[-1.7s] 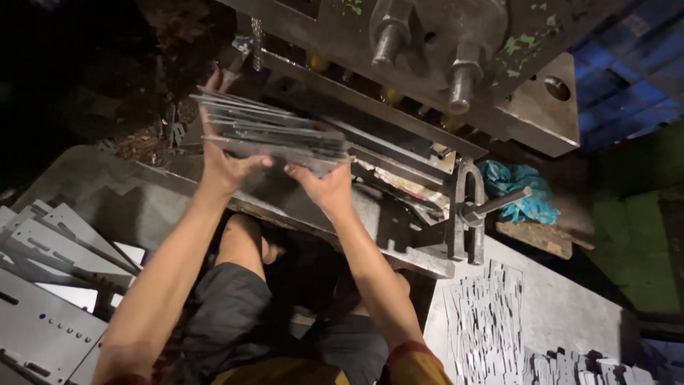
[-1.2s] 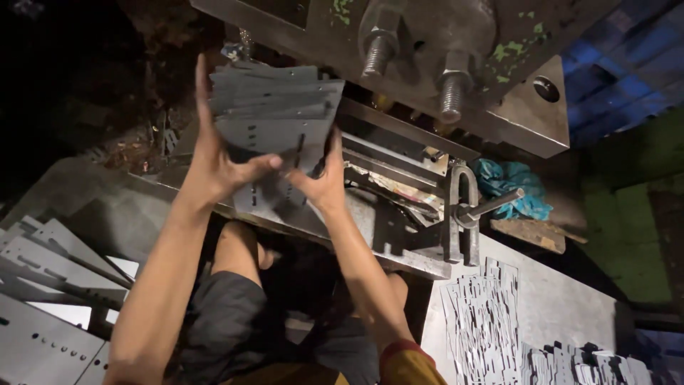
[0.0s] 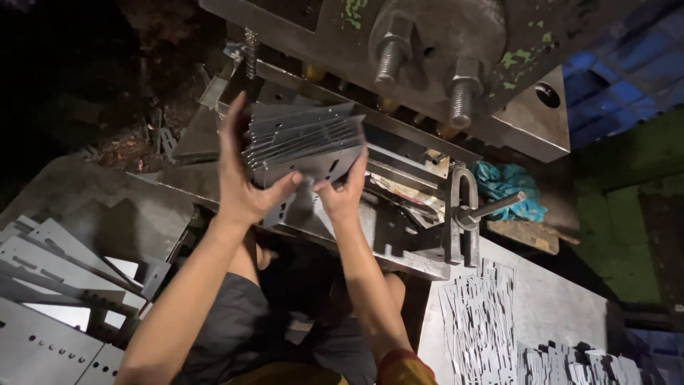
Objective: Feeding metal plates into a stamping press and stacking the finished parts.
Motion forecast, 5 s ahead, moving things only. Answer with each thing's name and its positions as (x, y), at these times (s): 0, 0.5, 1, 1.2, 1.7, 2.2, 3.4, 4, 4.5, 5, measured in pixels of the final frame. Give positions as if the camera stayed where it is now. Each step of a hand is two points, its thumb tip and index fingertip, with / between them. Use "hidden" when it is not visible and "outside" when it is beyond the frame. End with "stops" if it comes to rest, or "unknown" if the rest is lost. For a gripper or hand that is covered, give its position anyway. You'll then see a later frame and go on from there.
left hand: (305, 180)/(244, 103) (307, 177)/(210, 91) (224, 119)/(256, 96) (225, 128)/(255, 102) (229, 124)/(260, 97) (219, 93)/(262, 85) (283, 173)/(277, 113) (265, 181)/(285, 122) (250, 190)/(281, 117) (261, 182)/(281, 109)
right hand: (315, 195)/(356, 125) (322, 184)/(368, 132) (319, 179)/(362, 134) (320, 179)/(357, 133) (339, 174)/(357, 130) (328, 170)/(366, 117) (315, 171)/(353, 107) (316, 178)/(349, 113) (313, 181)/(346, 116) (309, 177)/(346, 116)

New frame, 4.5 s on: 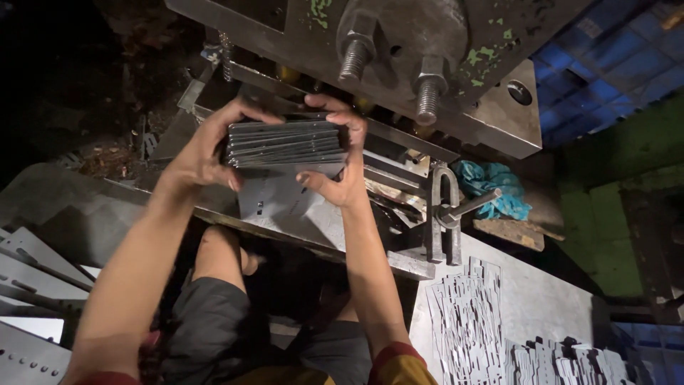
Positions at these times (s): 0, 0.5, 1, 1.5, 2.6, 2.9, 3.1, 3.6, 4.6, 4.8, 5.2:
stack of gray metal plates: (285, 158) (284, 156) (276, 168) (279, 168) (286, 232) (316, 232) (309, 229) (361, 250) stops
slotted gray metal plate: hidden hidden hidden hidden hidden hidden hidden hidden (339, 168) (284, 176) (337, 130)
left hand: (236, 190)/(268, 119) (248, 183)/(268, 111) (265, 181)/(272, 123) (277, 179)/(228, 94) (264, 207)/(272, 197) (281, 236)/(279, 248) (250, 245)/(232, 264) (292, 219)/(307, 191) (288, 200)/(291, 192) (277, 195)/(274, 192) (339, 132)/(338, 151)
right hand: (299, 181)/(330, 117) (296, 177)/(331, 117) (294, 175)/(327, 116) (287, 175)/(342, 102) (288, 195)/(311, 147) (317, 260)/(308, 192) (315, 256)/(306, 184) (313, 259)/(326, 179) (326, 317)/(326, 308) (325, 309)/(324, 303) (330, 316)/(326, 312)

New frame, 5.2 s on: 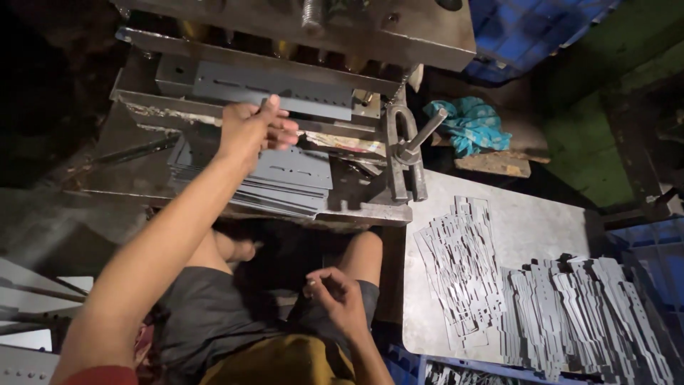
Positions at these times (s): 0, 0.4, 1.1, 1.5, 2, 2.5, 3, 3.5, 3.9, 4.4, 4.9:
slotted gray metal plate: (274, 92) (271, 96) (270, 103) (272, 260) (287, 239) (199, 109) (260, 95) (266, 109) (331, 218) (455, 267) hidden
slotted gray metal plate: hidden (253, 160) (171, 168) (258, 93) (264, 99) (270, 137) (288, 250) (203, 174) (266, 96) (267, 99) (259, 107)
left hand: (277, 95)/(284, 116) (281, 176)/(287, 159) (161, 202)/(169, 197) (259, 100)/(274, 120) (249, 228)/(273, 200) (191, 157)/(205, 137) (293, 178)/(311, 192) (186, 198)/(200, 170) (261, 104)/(270, 106) (256, 185)/(276, 164) (260, 191)/(271, 159)
right hand: (313, 282)/(309, 279) (323, 273)/(319, 269) (328, 122)/(320, 142) (347, 263)/(334, 257) (324, 176)/(315, 176) (340, 168)/(332, 177) (368, 234)/(355, 240) (324, 110)/(304, 119) (398, 248)/(390, 255) (439, 297)/(420, 294) (336, 122)/(336, 115)

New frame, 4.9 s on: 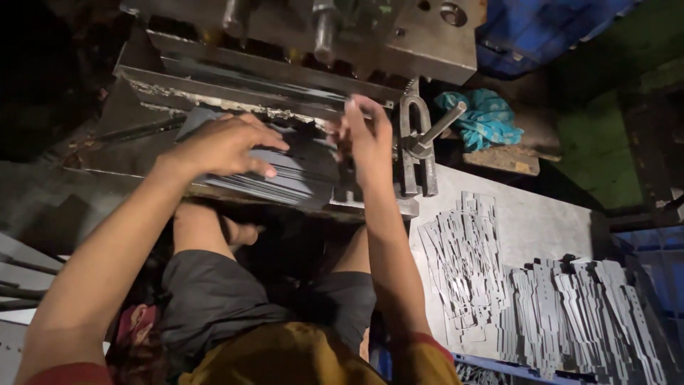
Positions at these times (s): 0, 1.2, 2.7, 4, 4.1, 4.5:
slotted gray metal plate: (273, 91) (465, 268) hidden hidden hidden hidden
slotted gray metal plate: (251, 148) (177, 112) (284, 76) (293, 249) (305, 237) (309, 244)
slotted gray metal plate: hidden hidden (262, 147) (277, 77) (285, 69) (285, 69)
left hand: (272, 178)/(283, 145) (172, 168)/(154, 153) (292, 183)/(307, 163) (280, 84)/(295, 105) (309, 122)/(323, 143) (277, 221)/(304, 204)
right hand: (351, 108)/(351, 101) (514, 322)/(495, 317) (355, 256)/(355, 246) (361, 252)/(346, 264) (376, 247)/(361, 254) (356, 198)/(346, 206)

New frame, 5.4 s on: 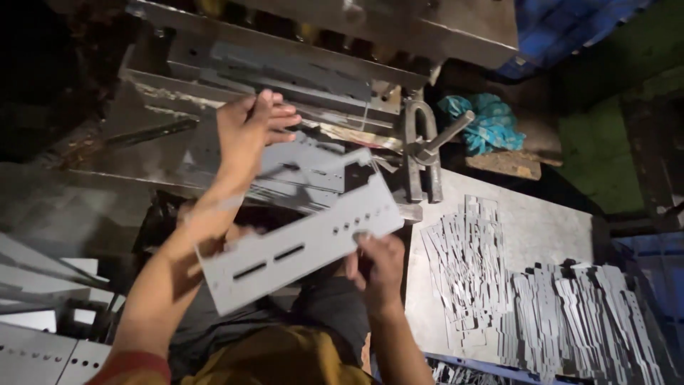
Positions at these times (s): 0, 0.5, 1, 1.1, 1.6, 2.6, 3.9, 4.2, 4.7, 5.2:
slotted gray metal plate: (289, 83) (287, 93) (297, 98) (307, 118) (463, 269) hidden hidden hidden hidden hidden
slotted gray metal plate: (294, 233) (339, 247) (225, 156) (232, 131) (292, 87) (314, 149) (464, 268) hidden hidden hidden
slotted gray metal plate: hidden hidden hidden hidden hidden (160, 174) (283, 91) (285, 125) (310, 258) (327, 263)
slotted gray metal plate: hidden hidden hidden hidden hidden hidden (160, 163) (173, 159) (289, 84) (289, 84)
left hand: (264, 98)/(275, 99) (318, 211)/(343, 205) (204, 179)/(207, 146) (216, 158)/(210, 119) (299, 155)/(303, 143) (140, 207)/(136, 190) (164, 204)/(165, 213) (159, 197)/(153, 188) (304, 119)/(315, 138) (288, 247)/(318, 226)
right hand: (361, 238)/(355, 247) (392, 227)/(377, 218) (354, 112)/(339, 122) (365, 152)/(354, 164) (504, 332)/(484, 323) (370, 191)/(357, 191) (348, 175)/(336, 169) (358, 140)/(346, 165) (390, 258)/(380, 272) (382, 204)/(367, 216)

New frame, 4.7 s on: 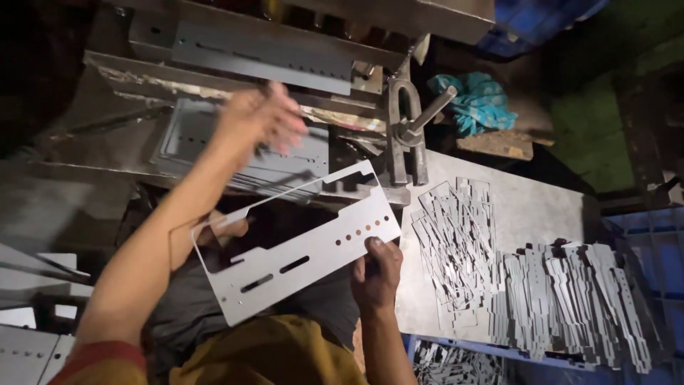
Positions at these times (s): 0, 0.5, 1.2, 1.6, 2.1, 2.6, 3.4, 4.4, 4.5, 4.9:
slotted gray metal plate: (295, 244) (311, 248) (209, 59) (258, 63) (258, 63) (331, 186) (454, 251) hidden hidden hidden
slotted gray metal plate: (262, 59) (262, 59) (274, 123) (302, 238) (276, 216) (247, 62) (262, 68) (262, 68) (266, 71) (335, 198)
slotted gray metal plate: hidden hidden hidden hidden hidden hidden hidden (160, 193) (172, 181) (249, 65)
left hand: (282, 100)/(295, 120) (270, 234)/(302, 211) (192, 105)/(208, 86) (257, 73)/(269, 96) (235, 207)/(254, 181) (221, 71)/(232, 72) (259, 166)/(268, 133) (143, 219)/(154, 223) (152, 212)/(166, 210) (241, 72)/(255, 86)
right hand: (377, 240)/(367, 254) (367, 187)/(353, 199) (354, 149)/(342, 173) (377, 251)/(372, 266) (319, 126)/(307, 125) (405, 224)/(403, 228) (377, 251)/(373, 239) (329, 148)/(314, 141) (331, 105)/(310, 105) (391, 235)/(392, 238)

